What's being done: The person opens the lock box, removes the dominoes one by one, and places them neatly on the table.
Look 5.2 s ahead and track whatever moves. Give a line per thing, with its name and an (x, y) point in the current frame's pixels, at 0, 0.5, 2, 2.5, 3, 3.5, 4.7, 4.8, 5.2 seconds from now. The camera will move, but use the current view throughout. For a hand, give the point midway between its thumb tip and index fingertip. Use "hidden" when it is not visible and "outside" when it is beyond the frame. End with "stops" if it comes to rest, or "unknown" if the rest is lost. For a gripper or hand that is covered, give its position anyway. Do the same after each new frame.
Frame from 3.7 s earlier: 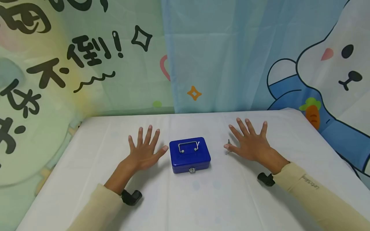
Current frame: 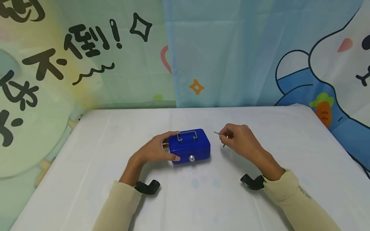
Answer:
small silver keys on a ring: (220, 137) (208, 145) (193, 153) (193, 153) (192, 153) stops
right hand: (227, 136) (216, 145) (204, 157) (202, 154) (202, 154) (196, 156) (198, 153) stops

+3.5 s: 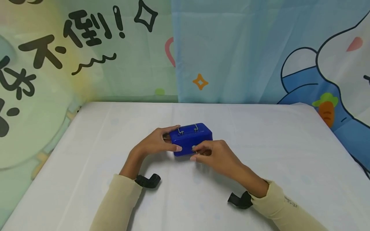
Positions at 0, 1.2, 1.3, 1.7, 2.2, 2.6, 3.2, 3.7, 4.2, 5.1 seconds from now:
blue metal lock box: (191, 139) (191, 139) (191, 139) (191, 138) (191, 139) (191, 139) (191, 143) (191, 147) stops
small silver keys on a ring: (198, 151) (197, 150) (197, 149) (197, 151) (195, 150) (197, 151) (204, 175) stops
left hand: (188, 136) (188, 135) (188, 135) (188, 135) (188, 136) (188, 136) (188, 142) (188, 146) (188, 146) (188, 138)
right hand: (199, 153) (202, 150) (202, 150) (202, 149) (203, 151) (204, 152) (211, 142) (209, 147) (210, 147) (211, 141)

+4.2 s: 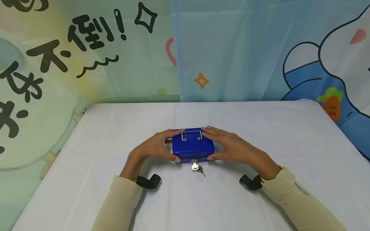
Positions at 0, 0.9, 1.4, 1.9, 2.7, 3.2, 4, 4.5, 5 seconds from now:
left hand: (190, 144) (189, 136) (188, 133) stops
right hand: (212, 145) (213, 138) (214, 135) (213, 131) (218, 121) (218, 122) (226, 125) (212, 138) (207, 143)

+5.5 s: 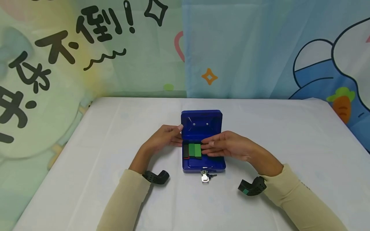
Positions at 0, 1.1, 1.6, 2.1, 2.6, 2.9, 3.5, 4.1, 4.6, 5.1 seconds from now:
green domino: (198, 150) (198, 154) (198, 154) (199, 162) (198, 162) (197, 162) (195, 162) (204, 151) (212, 148) (228, 144)
right hand: (212, 142) (209, 149) (206, 152) (205, 153) (205, 158) (204, 159) (203, 157) (211, 145) (219, 143) (235, 140)

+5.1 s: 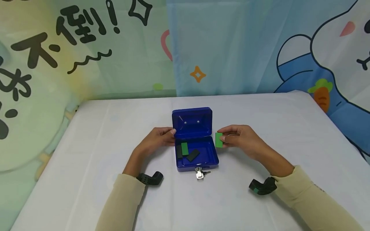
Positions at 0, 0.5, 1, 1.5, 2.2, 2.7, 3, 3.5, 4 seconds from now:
green domino: (219, 140) (233, 137) (233, 143) (231, 143) stops
right hand: (226, 135) (238, 132) (239, 137) (237, 138) (237, 136) (235, 131) (230, 131) (219, 137) (210, 146)

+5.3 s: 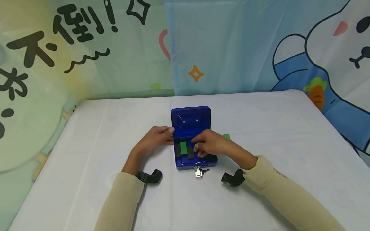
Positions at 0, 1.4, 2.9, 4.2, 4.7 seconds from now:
black domino: (190, 153) (192, 159) (192, 156) (215, 147) (228, 137)
right hand: (201, 143) (198, 153) (198, 147) (221, 139) (233, 131)

